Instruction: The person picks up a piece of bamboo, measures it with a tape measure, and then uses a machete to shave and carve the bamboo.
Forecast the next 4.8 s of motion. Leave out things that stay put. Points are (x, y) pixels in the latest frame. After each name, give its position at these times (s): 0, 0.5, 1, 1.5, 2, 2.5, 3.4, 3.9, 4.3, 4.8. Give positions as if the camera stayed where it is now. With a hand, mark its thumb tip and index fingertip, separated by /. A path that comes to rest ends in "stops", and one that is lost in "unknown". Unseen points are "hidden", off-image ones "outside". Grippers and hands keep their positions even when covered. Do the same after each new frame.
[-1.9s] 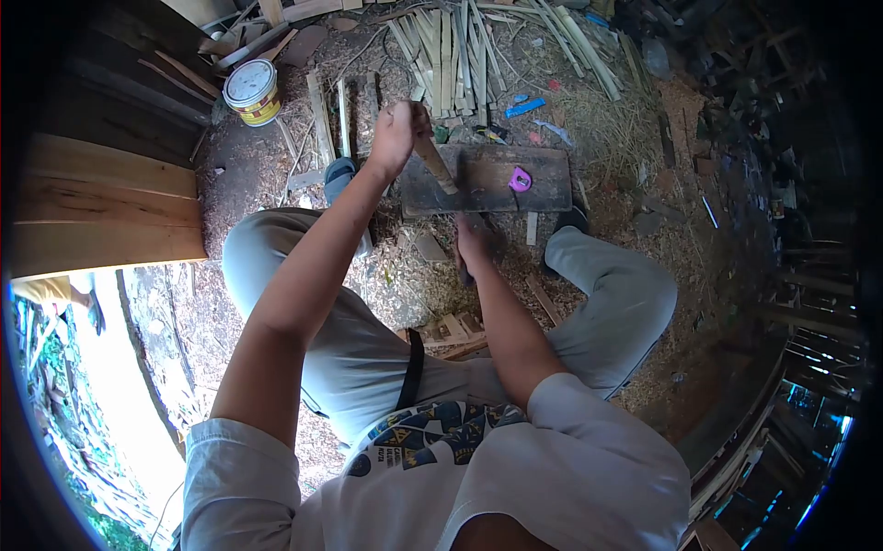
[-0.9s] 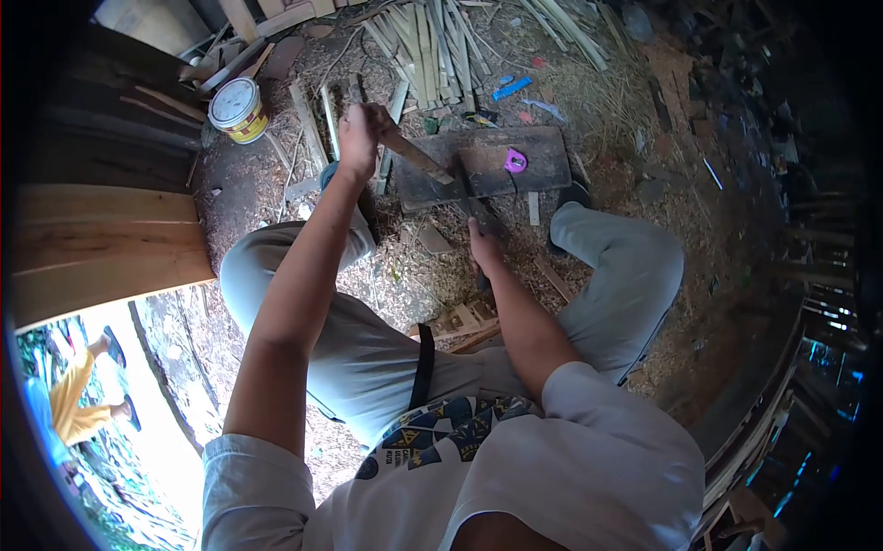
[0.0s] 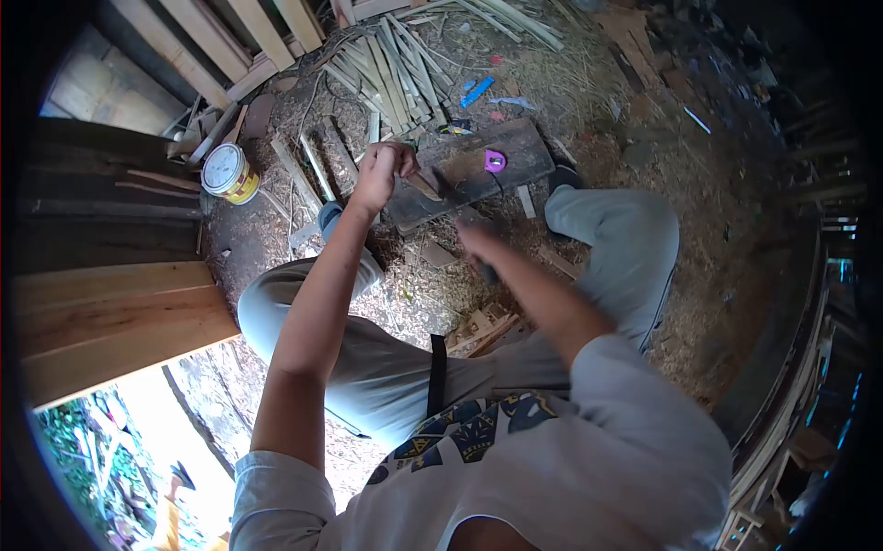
black-handled machete: (454, 204) (497, 124) (457, 190) (447, 148) (456, 145) (443, 161) (457, 188) (461, 190) (463, 210) (460, 210)
flat bamboo strip: (417, 179) (415, 174) (406, 163) (407, 160) (400, 163) (401, 166) (406, 168) (409, 166) (415, 167) (417, 168)
left hand: (397, 149)/(402, 173) (394, 158)/(387, 178) (375, 146)/(369, 166) (387, 135)/(373, 156) (377, 131)/(367, 156) (380, 133)/(368, 159) (394, 141)/(381, 158) (397, 138)/(383, 159) (404, 139)/(391, 159) (410, 138)/(396, 157)
right hand: (459, 213)/(468, 245) (502, 142)/(499, 179) (463, 223)/(477, 226) (455, 205)/(466, 214) (452, 189)/(465, 201) (450, 208)/(462, 212) (464, 224)/(471, 227) (466, 228)/(474, 229) (466, 242)/(474, 246) (460, 241)/(469, 244)

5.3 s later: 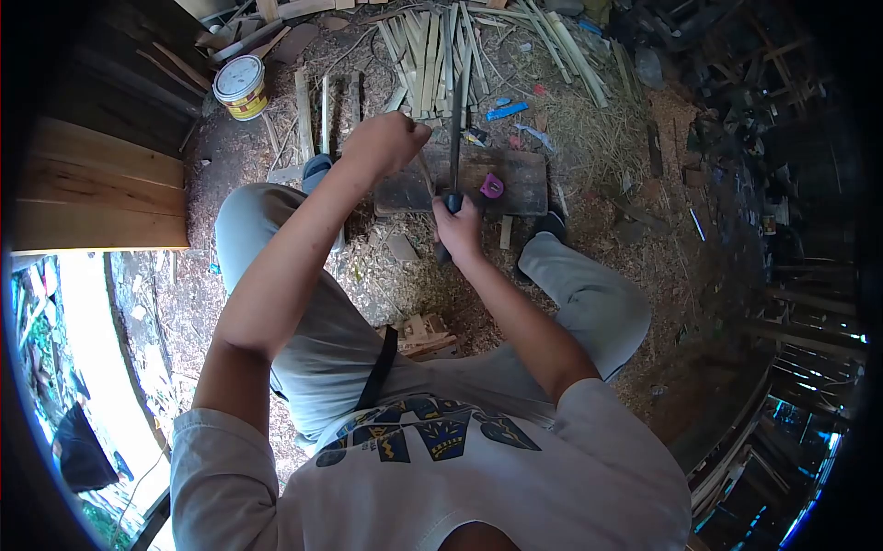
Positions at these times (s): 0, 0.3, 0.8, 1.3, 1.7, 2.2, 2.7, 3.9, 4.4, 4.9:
black-handled machete: (455, 158) (444, 215) (435, 204) (425, 168) (442, 215) (420, 171) (439, 207) (439, 218) (429, 211) (436, 211)
flat bamboo strip: (422, 163) (422, 167) (423, 170) (415, 164) (421, 170) (406, 171) (405, 160) (392, 207) (364, 238) (385, 242)
left hand: (424, 129)/(402, 142) (426, 136)/(403, 151) (422, 140)/(398, 154) (414, 139)/(395, 154) (418, 148)/(397, 162) (403, 142)/(382, 159) (396, 141)/(380, 160) (384, 210)/(369, 231) (348, 243)/(348, 260) (379, 247)/(375, 269)
right hand: (436, 197)/(439, 212) (436, 250)/(441, 257) (430, 242)/(436, 247) (413, 216)/(418, 228) (436, 252)/(441, 256) (411, 216)/(419, 225) (427, 239)/(434, 247) (432, 240)/(443, 244) (429, 240)/(437, 247) (437, 244)/(439, 252)

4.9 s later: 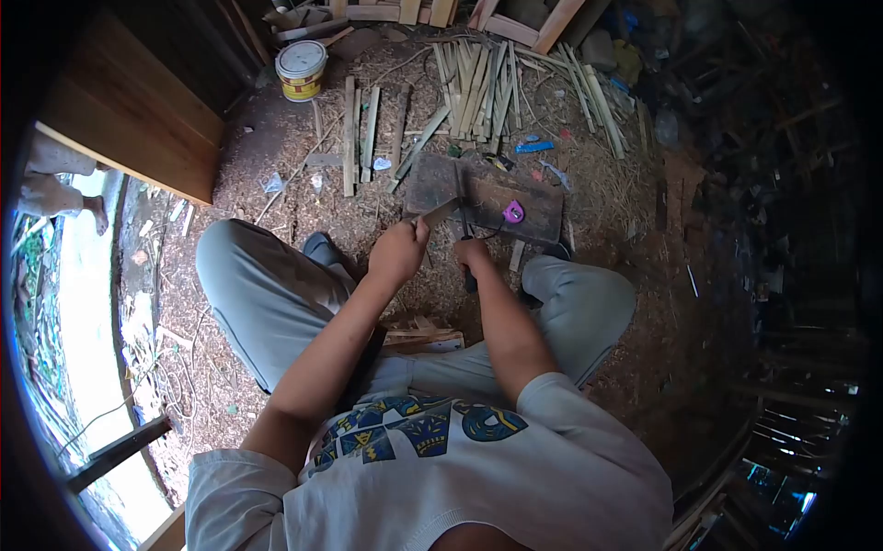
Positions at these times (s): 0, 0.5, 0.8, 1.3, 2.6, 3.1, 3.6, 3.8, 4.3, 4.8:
black-handled machete: (462, 218) (443, 208) (467, 215) (481, 230) (480, 232) (424, 181) (461, 212) (446, 218) (466, 229) (536, 195)
flat bamboo strip: (428, 219) (417, 196) (429, 186) (455, 184) (458, 202) (429, 186) (442, 183) (429, 182) (420, 193) (441, 188)
left hand: (423, 220)/(411, 243) (405, 193)/(397, 215) (416, 181)/(405, 203) (433, 172)/(421, 199) (433, 191)/(416, 216) (411, 175)/(392, 200) (434, 173)/(417, 197) (420, 173)/(402, 195) (416, 189)/(402, 196) (428, 182)/(423, 176)
right hand: (457, 248)/(458, 256) (455, 242)/(461, 241) (455, 243)/(457, 253) (475, 265)/(477, 265) (473, 255)/(477, 254) (436, 224)/(438, 221) (454, 245)/(458, 252) (444, 239)/(450, 245) (474, 259)/(479, 264) (511, 235)/(501, 249)

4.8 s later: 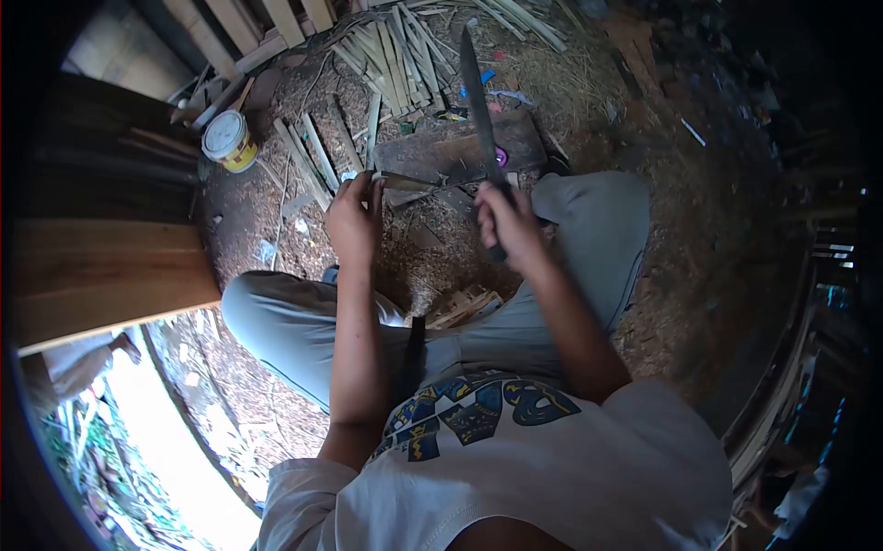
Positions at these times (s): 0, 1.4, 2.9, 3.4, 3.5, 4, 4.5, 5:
black-handled machete: (486, 135) (435, 106) (554, 123) (509, 144) (506, 141) (512, 124) (513, 85) (487, 66)
flat bamboo strip: (395, 179) (401, 164) (505, 225) (472, 228) (471, 231) (469, 233) (435, 187) (424, 99)
left hand: (379, 181)/(372, 178) (395, 144)/(393, 137) (477, 229)/(480, 221) (470, 236)/(477, 223) (473, 237)/(477, 223) (450, 230)/(455, 225) (414, 203)/(422, 178) (416, 126)/(407, 127)
right hand: (482, 186)/(482, 204) (459, 144)/(453, 167) (559, 143)/(561, 158) (527, 168)/(539, 177) (524, 165)/(537, 174) (522, 143)/(533, 155) (520, 109)/(526, 124) (485, 101)/(493, 116)

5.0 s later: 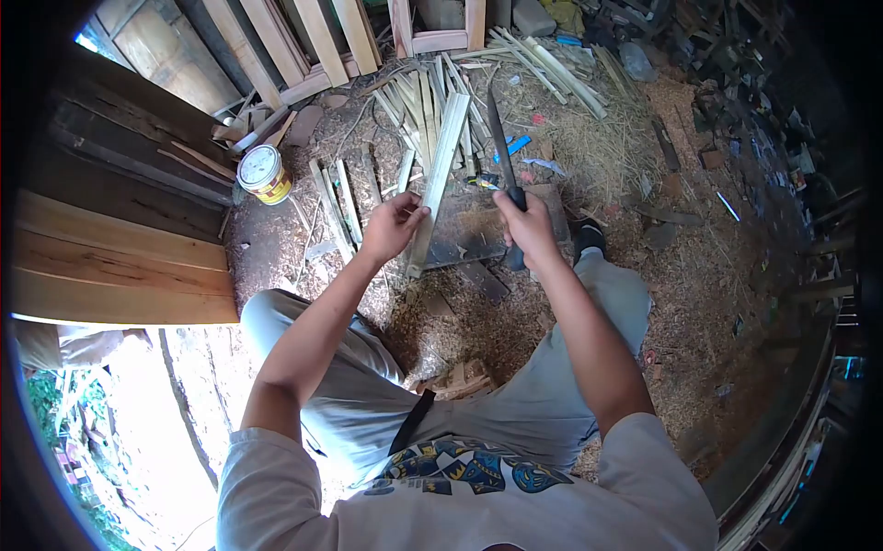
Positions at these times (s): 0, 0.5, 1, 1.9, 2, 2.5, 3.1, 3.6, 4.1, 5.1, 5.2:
black-handled machete: (502, 154) (478, 142) (461, 140) (446, 179) (462, 197) (439, 149) (417, 163) (403, 165) (400, 156) (407, 160) (410, 153)
flat bamboo strip: (437, 182) (450, 186) (438, 182) (394, 217) (393, 229) (370, 239) (383, 209) (386, 218) (389, 208) (395, 205) (395, 202)
left hand: (426, 211)/(418, 210) (438, 216)/(433, 216) (415, 171)/(412, 166) (392, 186)/(386, 179) (390, 196)/(385, 185) (365, 199)/(359, 191) (374, 189)/(370, 178) (392, 206)/(389, 198) (396, 207)/(389, 199) stops
right hand: (495, 195)/(503, 210) (457, 190)/(470, 186) (443, 190)/(455, 187) (465, 244)/(475, 239) (471, 257)/(480, 253) (450, 228)/(458, 221) (435, 209)/(440, 225) (428, 201)/(429, 221) (424, 190)/(425, 215) stops

